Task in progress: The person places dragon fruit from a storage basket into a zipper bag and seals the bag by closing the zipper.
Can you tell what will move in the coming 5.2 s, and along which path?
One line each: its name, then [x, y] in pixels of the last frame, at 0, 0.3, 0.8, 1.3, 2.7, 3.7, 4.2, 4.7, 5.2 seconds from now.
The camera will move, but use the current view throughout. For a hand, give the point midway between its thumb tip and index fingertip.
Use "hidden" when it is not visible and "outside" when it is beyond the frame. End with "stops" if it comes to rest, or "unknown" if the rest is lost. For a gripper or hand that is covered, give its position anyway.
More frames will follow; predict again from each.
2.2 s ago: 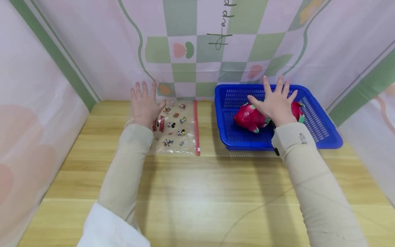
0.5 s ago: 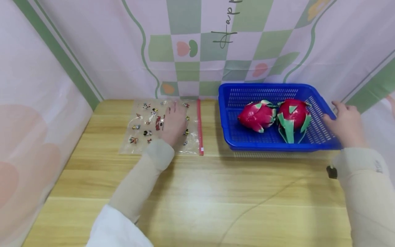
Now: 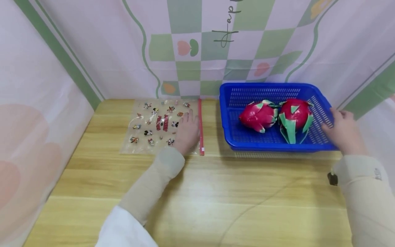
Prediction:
clear cartoon-printed zipper bag: [164, 126] [164, 125] [164, 126] [164, 125] [159, 124] [157, 121] [153, 124] stops
left hand: [206, 122] [208, 124] [212, 128] [211, 128] [204, 129] [203, 126] [196, 126] [196, 129] [189, 124]

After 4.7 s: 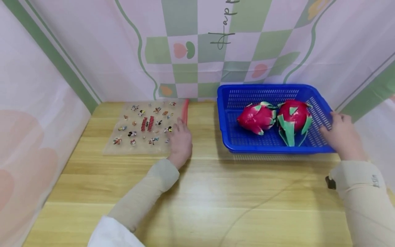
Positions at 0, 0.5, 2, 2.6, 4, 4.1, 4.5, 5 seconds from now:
left hand: [194, 132] [187, 127] [182, 124] [183, 122] [186, 123] [186, 123] unknown
right hand: [335, 117] [336, 117] [332, 115] [291, 107] [267, 118] stops

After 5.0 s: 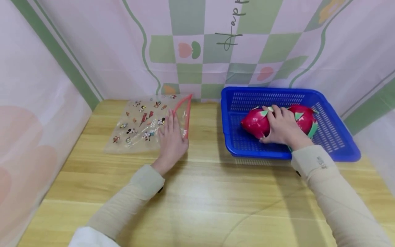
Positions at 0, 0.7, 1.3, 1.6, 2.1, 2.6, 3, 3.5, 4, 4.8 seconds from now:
red dragon fruit with green leaves: [259, 123] [251, 120] [248, 123] [248, 124] [248, 125] [248, 119] [248, 116] [250, 113] [248, 110] [232, 107]
right hand: [270, 123] [265, 122] [259, 124] [263, 125] [265, 123] [264, 119] [263, 116] [264, 111] [261, 108] [245, 105]

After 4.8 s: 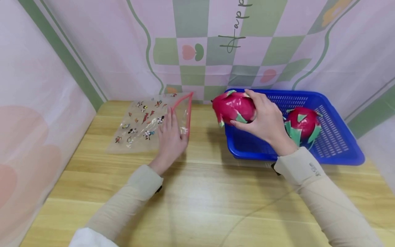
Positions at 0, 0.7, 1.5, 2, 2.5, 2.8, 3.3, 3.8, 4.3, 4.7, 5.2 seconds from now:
clear cartoon-printed zipper bag: [152, 123] [153, 122] [159, 121] [159, 120] [164, 121] [164, 120] [161, 125] [161, 125] [161, 127] [162, 129] [163, 130]
red dragon fruit with green leaves: [235, 108] [213, 114] [206, 116] [207, 114] [204, 117] [202, 117] [198, 119] [197, 121] [195, 124] [193, 130] [194, 131]
left hand: [187, 122] [189, 121] [194, 121] [195, 121] [198, 123] [198, 122] [197, 124] [197, 124] [199, 126] [197, 126] [194, 126]
right hand: [247, 107] [224, 112] [216, 115] [219, 113] [213, 116] [211, 116] [205, 117] [202, 118] [201, 122] [199, 128] [200, 130]

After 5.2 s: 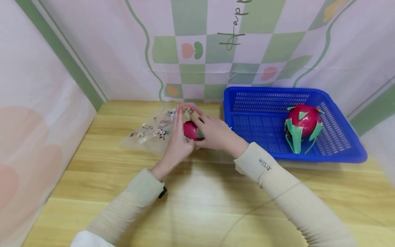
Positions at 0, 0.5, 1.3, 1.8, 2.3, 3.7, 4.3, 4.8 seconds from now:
clear cartoon-printed zipper bag: [162, 129] [163, 128] [163, 127] [163, 129] [164, 126] [177, 125] [175, 121] [178, 117]
red dragon fruit with green leaves: [194, 130] [195, 130] [194, 129] [194, 126] [191, 118] [188, 114] [196, 114] [198, 114]
left hand: [193, 124] [194, 123] [194, 123] [196, 126] [195, 125] [207, 129] [203, 116] [199, 109]
right hand: [199, 129] [208, 133] [207, 133] [207, 133] [202, 126] [208, 120] [209, 120] [217, 115]

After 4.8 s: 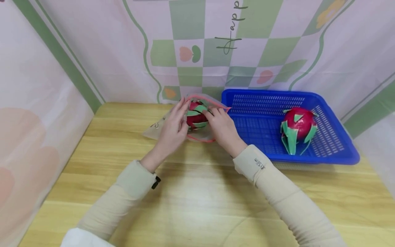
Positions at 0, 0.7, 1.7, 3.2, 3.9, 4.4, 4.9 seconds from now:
red dragon fruit with long green leaves: [299, 124] [299, 124] [298, 122] [287, 121] [285, 120] [282, 120] [283, 114]
right hand: [214, 116] [222, 124] [303, 118] [297, 123] [295, 121] [289, 119] [287, 118]

